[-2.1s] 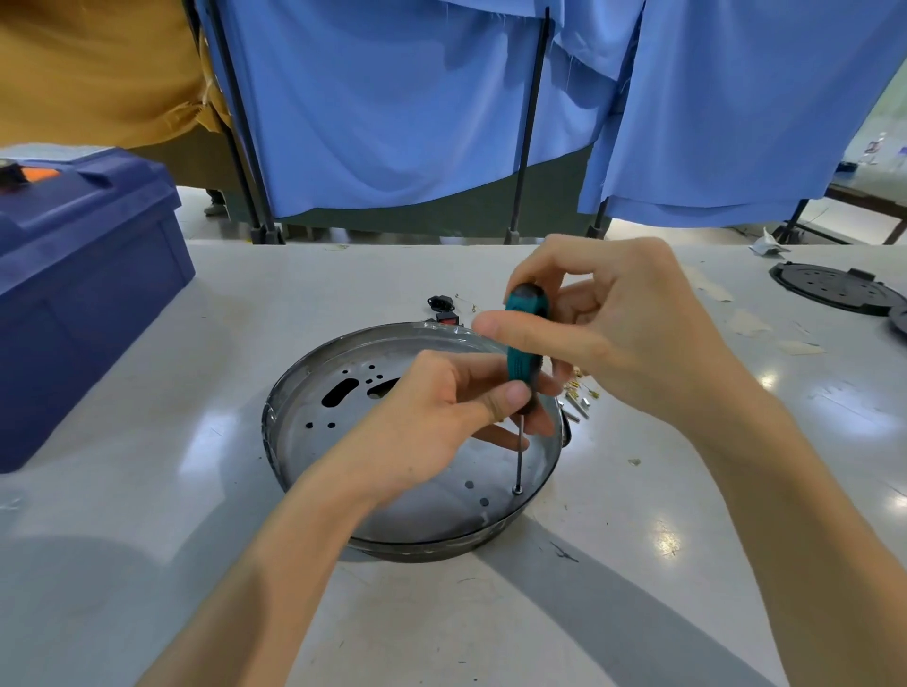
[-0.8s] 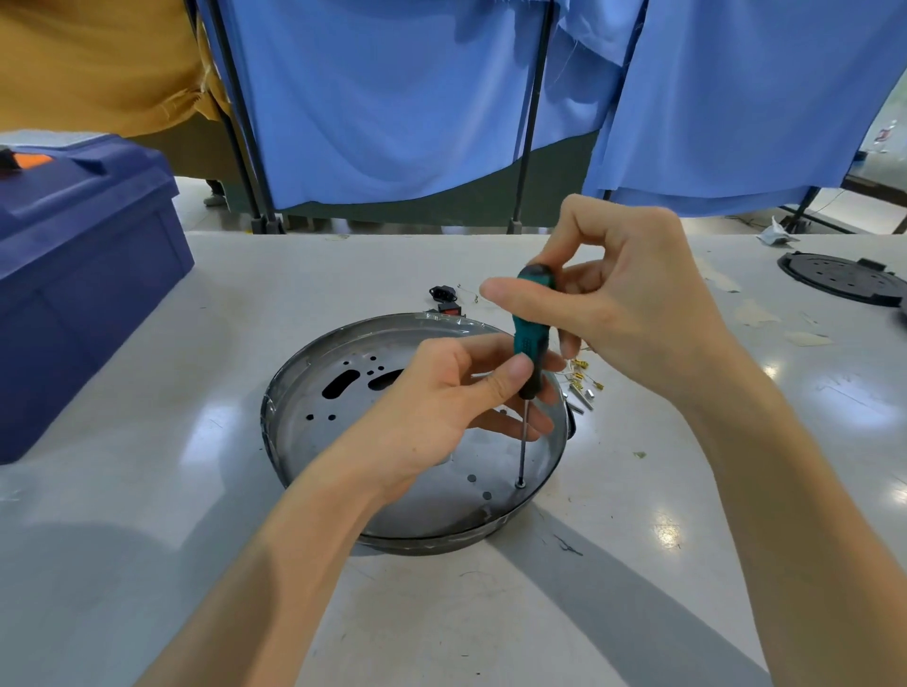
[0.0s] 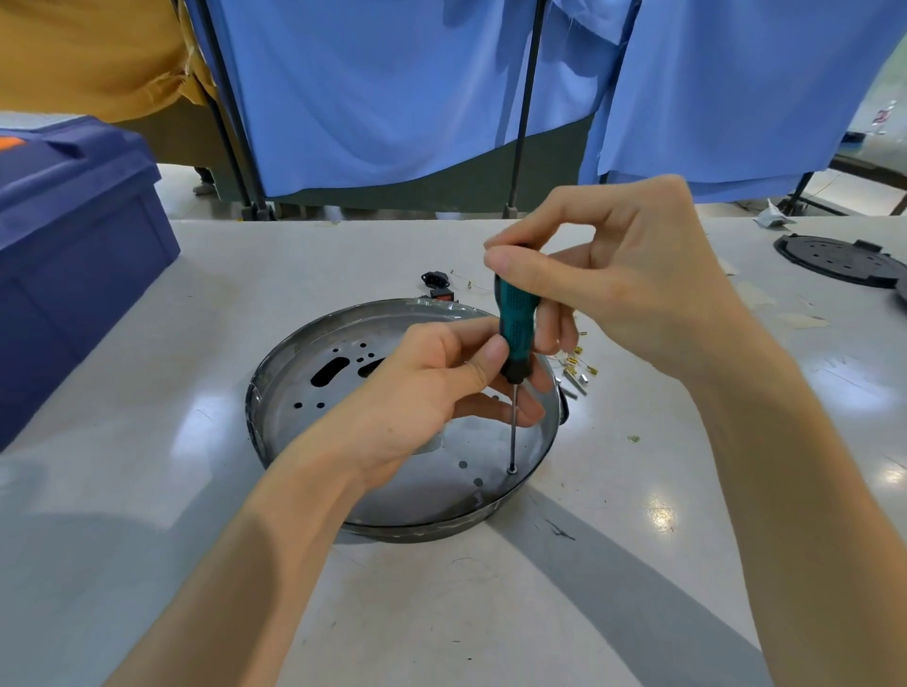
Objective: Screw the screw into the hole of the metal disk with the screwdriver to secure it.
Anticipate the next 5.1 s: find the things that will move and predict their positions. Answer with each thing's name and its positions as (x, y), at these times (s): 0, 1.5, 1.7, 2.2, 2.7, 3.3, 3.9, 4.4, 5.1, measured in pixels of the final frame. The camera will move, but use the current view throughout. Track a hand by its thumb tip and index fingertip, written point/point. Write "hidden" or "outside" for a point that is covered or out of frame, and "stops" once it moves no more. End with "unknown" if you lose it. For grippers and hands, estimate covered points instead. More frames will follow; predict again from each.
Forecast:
small silver screw: (512, 470) (510, 474) (510, 473) (511, 473) (509, 474) (512, 489) (513, 492) stops
left hand: (506, 344)/(546, 354) (512, 343)/(541, 349) (509, 338)/(540, 348) (526, 340)/(545, 336) (532, 362)/(543, 352) (524, 356)/(544, 364) (519, 351)/(554, 368) (521, 348)/(558, 369) (538, 356)/(566, 375)
right hand: (493, 249)/(496, 257) (466, 251)/(520, 256) (486, 251)/(495, 260) (487, 261)/(509, 264) (469, 269)/(543, 273) (476, 264)/(512, 261) (487, 289)/(487, 281) (481, 283)/(502, 286) (464, 281)/(520, 286)

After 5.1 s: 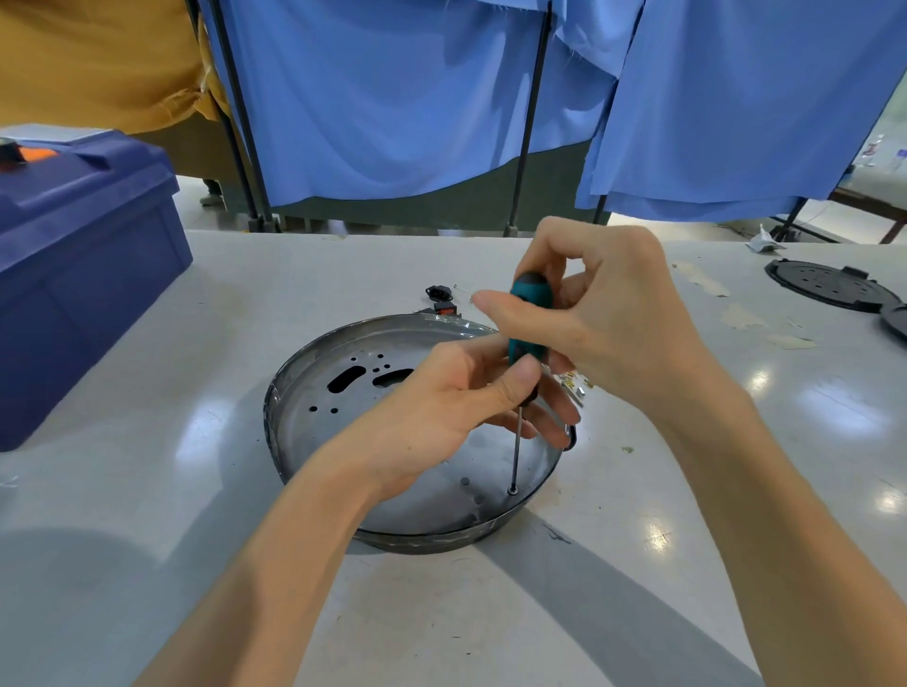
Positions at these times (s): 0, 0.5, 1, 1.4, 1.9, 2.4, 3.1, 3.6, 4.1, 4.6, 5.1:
teal-handled screwdriver: (526, 363) (545, 368) (549, 375) (532, 393) (542, 385) (532, 395) (523, 389) (543, 396) (565, 392) (559, 371) (561, 365)
small silver screw: (512, 492) (514, 490) (512, 497) (511, 503) (508, 511) (510, 506) (512, 509) hidden hidden hidden hidden
left hand: (539, 362)/(564, 381) (543, 466)/(548, 421) (535, 504)/(526, 489) (536, 505)/(529, 493) (543, 422)/(544, 439) (563, 445)/(551, 428) (542, 412)/(544, 430) (519, 495)/(526, 487) (540, 563)/(510, 500) (493, 519)/(516, 470) (561, 462)/(525, 458)
right hand: (473, 292)/(524, 297) (496, 292)/(552, 305) (495, 321)/(535, 315) (468, 338)/(577, 363) (476, 288)/(608, 344) (470, 349)/(552, 360) (448, 324)/(520, 343) (495, 331)/(559, 332) (524, 398)/(580, 358) (517, 375)/(547, 345) (543, 381)/(568, 362)

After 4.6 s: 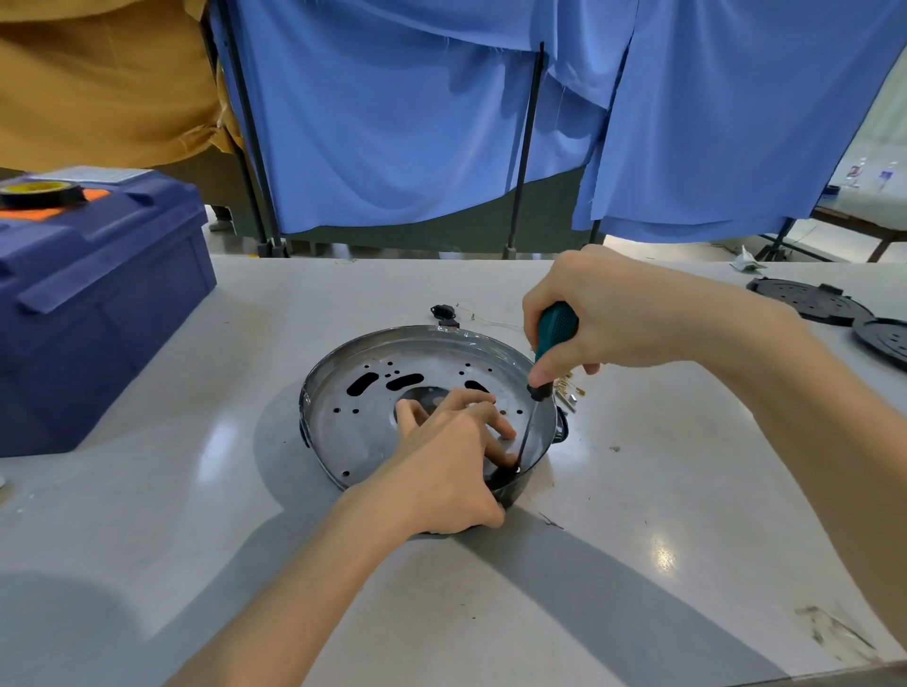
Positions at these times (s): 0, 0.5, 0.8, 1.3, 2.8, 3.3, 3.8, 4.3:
left hand: (493, 506)/(514, 464) (551, 454)/(521, 454) (527, 467)/(525, 450) (514, 476)/(530, 457) (546, 412)/(543, 421) (545, 422)/(540, 422) (543, 425)/(537, 424) (545, 433)/(537, 430)
right hand: (511, 377)/(536, 353) (534, 383)/(555, 367) (518, 372)/(557, 363) (547, 377)/(571, 361) (514, 337)/(552, 342) (510, 329)/(562, 338) (486, 315)/(573, 329) (484, 294)/(580, 320)

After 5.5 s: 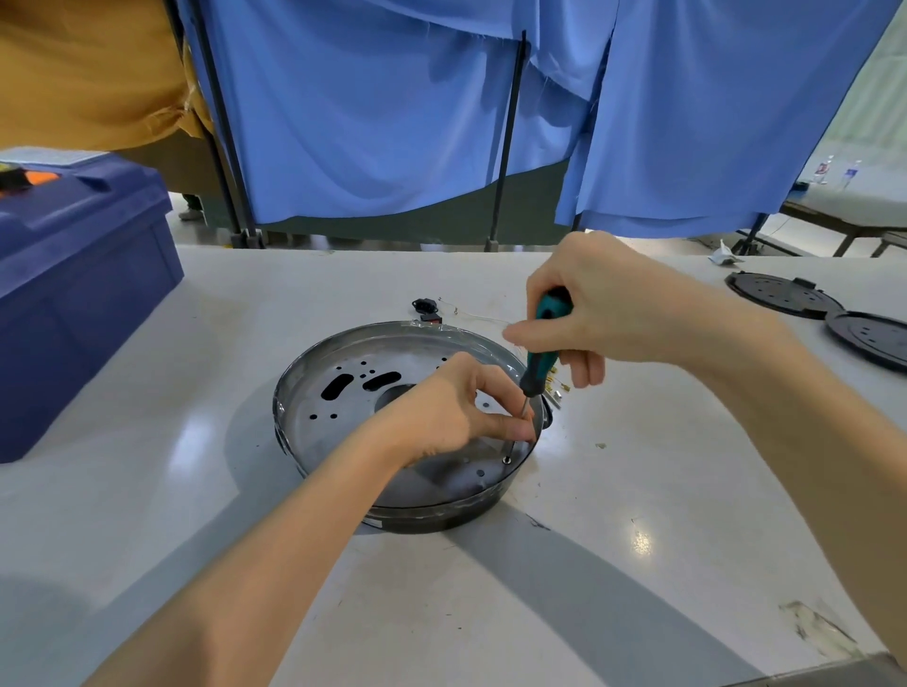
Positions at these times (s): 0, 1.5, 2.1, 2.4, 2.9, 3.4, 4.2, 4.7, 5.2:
left hand: (536, 435)/(525, 434) (534, 431)/(526, 427) (528, 435)/(522, 429) (534, 432)/(526, 425) (532, 433)/(526, 430) (529, 436)/(525, 434) (527, 441)/(523, 437) (519, 445)/(518, 440) (517, 448)/(523, 439)
right hand: (505, 325)/(549, 339) (475, 315)/(563, 335) (466, 323)/(547, 323) (472, 300)/(569, 322) (468, 315)/(565, 318) (490, 332)/(556, 329) (472, 288)/(579, 321) (456, 322)/(560, 338) (463, 314)/(562, 337)

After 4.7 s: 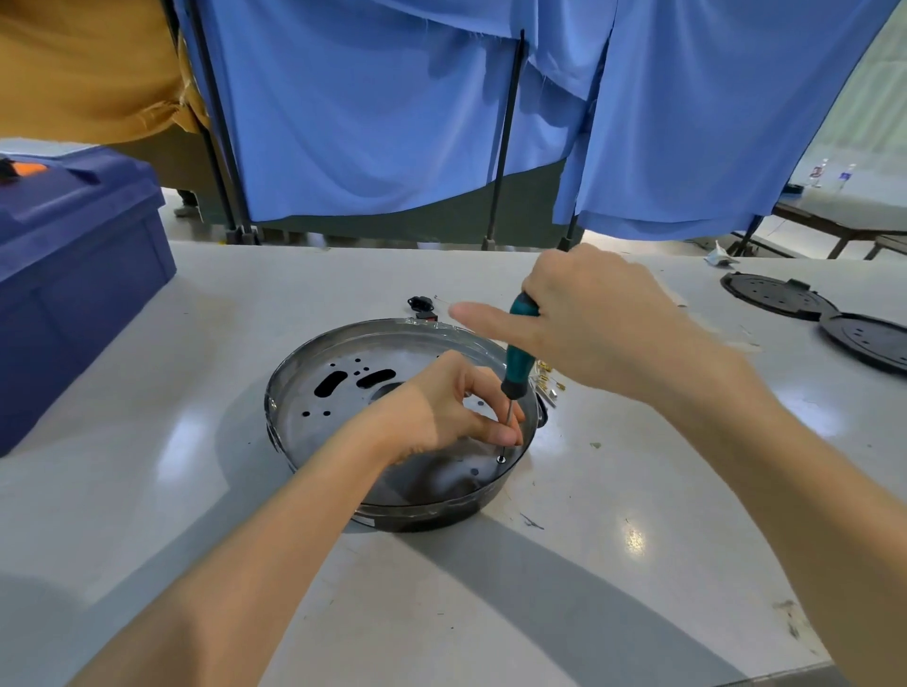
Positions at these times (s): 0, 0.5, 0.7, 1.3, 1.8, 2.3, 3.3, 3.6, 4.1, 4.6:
teal-handled screwdriver: (517, 371) (519, 370) (524, 366) (596, 294) (650, 285) (661, 315) (589, 432) (597, 447) (567, 413) (560, 413)
round perforated metal disk with rim: (402, 419) (402, 419) (402, 419) (402, 419) (402, 419) (402, 419) (397, 411) (393, 419) (385, 424) (366, 443)
small silver screw: (500, 459) (499, 461) (499, 460) (421, 511) stops
left hand: (513, 443)/(513, 437) (512, 445)/(518, 437) (510, 445)/(515, 440) (494, 423)/(519, 401) (457, 387)/(476, 356) (450, 391)/(481, 356) (499, 470)/(502, 430) (533, 481)/(505, 459) (437, 382)/(476, 378) (434, 372)/(467, 384)
right hand: (450, 317)/(555, 335) (458, 310)/(557, 333) (476, 338)/(518, 324) (597, 230)/(632, 276) (687, 241)/(680, 281) (673, 269)/(676, 276) (524, 389)/(535, 420) (517, 412)/(537, 439) (507, 364)/(498, 372) (494, 370)/(500, 389)

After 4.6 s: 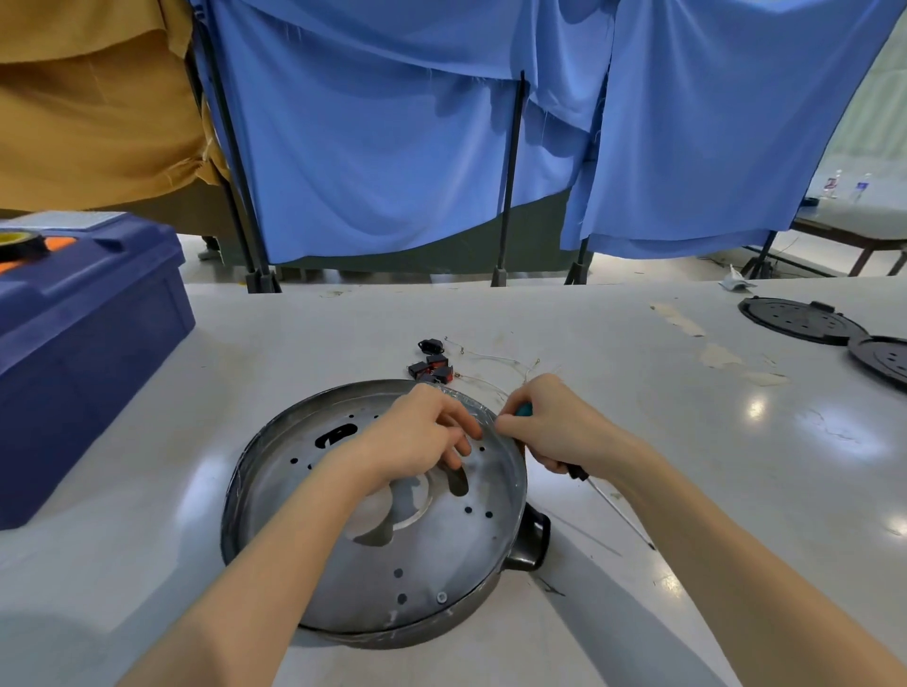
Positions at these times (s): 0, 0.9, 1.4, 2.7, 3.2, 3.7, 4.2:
teal-handled screwdriver: (575, 467) (589, 403) (574, 419) (571, 432) (596, 441) (591, 463) (594, 473)
round perforated metal disk with rim: (374, 507) (364, 512) (365, 512) (366, 514) (367, 510) (364, 516) (349, 525)
small silver screw: hidden hidden hidden (509, 386) (525, 407) (513, 435) (514, 429)
left hand: (442, 428)/(477, 439) (483, 402)/(482, 411) (477, 394)/(485, 411) (510, 387)/(512, 377) (478, 394)/(464, 401) (465, 438)/(475, 441) (514, 500)/(474, 492)
right hand: (504, 423)/(512, 443) (571, 431)/(573, 425) (565, 445)/(569, 440) (508, 384)/(508, 396) (526, 403)/(528, 410) (512, 427)/(517, 436) (524, 435)/(532, 442)

